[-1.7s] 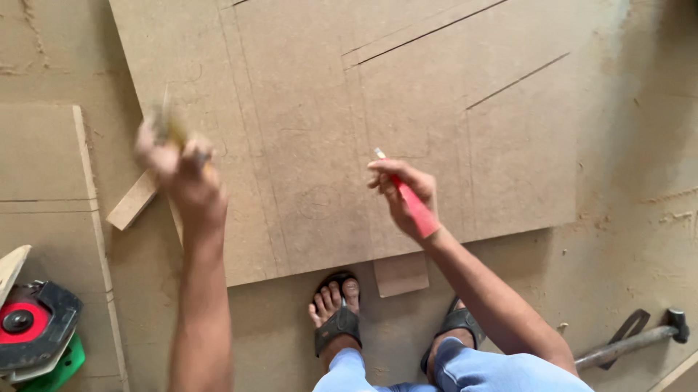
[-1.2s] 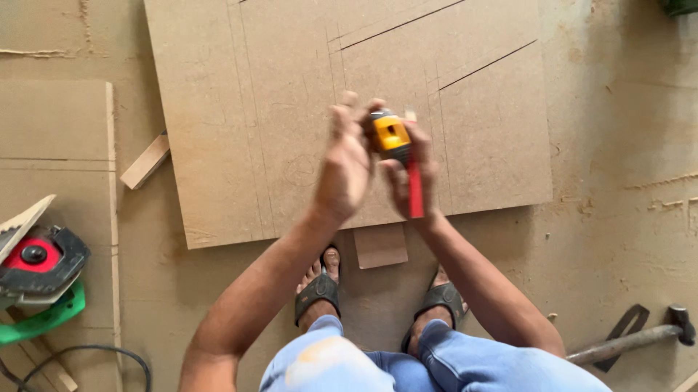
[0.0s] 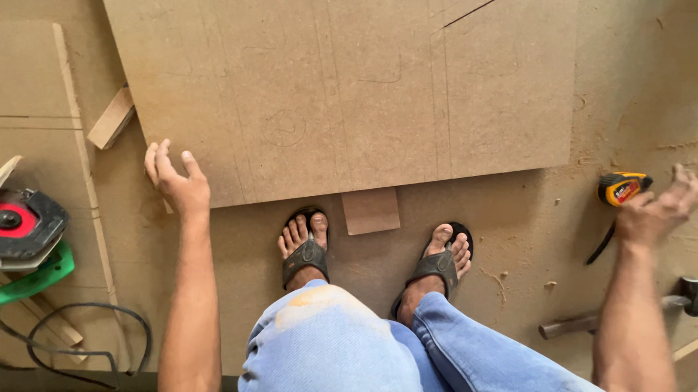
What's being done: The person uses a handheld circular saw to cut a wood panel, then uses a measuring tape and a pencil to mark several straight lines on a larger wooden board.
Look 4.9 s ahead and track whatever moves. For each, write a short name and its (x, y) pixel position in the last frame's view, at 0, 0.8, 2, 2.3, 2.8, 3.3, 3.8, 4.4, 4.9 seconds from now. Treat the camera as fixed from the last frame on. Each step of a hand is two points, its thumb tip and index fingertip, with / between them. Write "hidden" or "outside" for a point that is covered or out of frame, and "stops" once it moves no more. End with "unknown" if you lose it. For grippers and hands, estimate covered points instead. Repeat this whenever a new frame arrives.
red pencil: (645, 232) (630, 253) stops
large marked MDF board: (349, 76) (375, 78) (329, 81) (328, 92) (326, 95) (333, 85) (325, 82) (282, 37) (282, 37)
left hand: (186, 154)/(166, 143) (160, 159)/(165, 178) (133, 169)/(144, 194) (132, 171)/(144, 197) (132, 168)/(143, 192) (134, 162)/(144, 181) (143, 172)/(151, 188) (376, 99)/(383, 63) (608, 65)/(608, 14)
right hand: (649, 199)/(673, 171) (550, 143)/(556, 150) (532, 122)/(546, 122) (531, 118)/(546, 121) (530, 122)/(549, 121) (535, 118)/(552, 122) (537, 114)/(556, 116) (565, 113)/(593, 102) (695, 26)/outside

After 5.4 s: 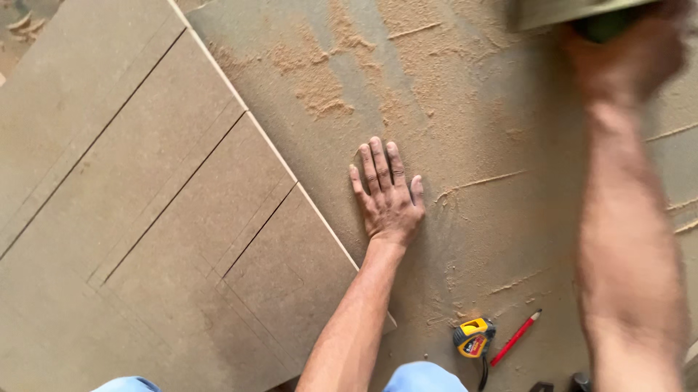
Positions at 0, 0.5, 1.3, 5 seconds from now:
large marked MDF board: (147, 218) (147, 218) (245, 230) (263, 281)
left hand: (418, 176)/(388, 143) (437, 155)/(401, 118) outside (139, 348)/(133, 345)
right hand: (555, 31)/outside (575, 143)/(631, 109) (411, 248)/(449, 241) unknown

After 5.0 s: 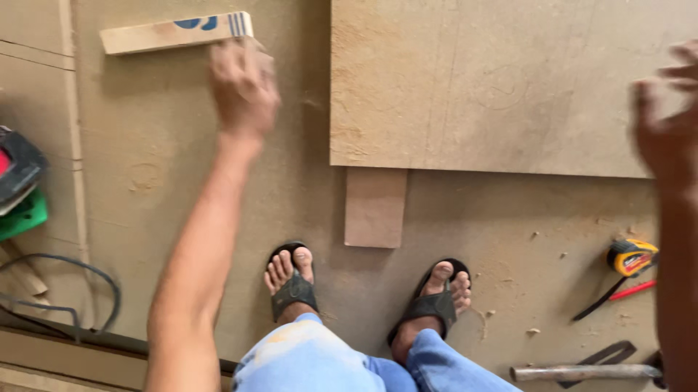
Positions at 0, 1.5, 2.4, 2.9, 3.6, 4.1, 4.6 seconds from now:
large marked MDF board: (513, 76) outside outside outside outside outside outside
plywood strip with blue print: (177, 33) outside outside hidden hidden outside outside
left hand: (263, 68)/(254, 60) (544, 103)/(545, 100) (522, 106)/(529, 110) (547, 95)/(555, 102) (545, 79)/(550, 89) (521, 89)/(526, 99) (527, 119)/(530, 132)

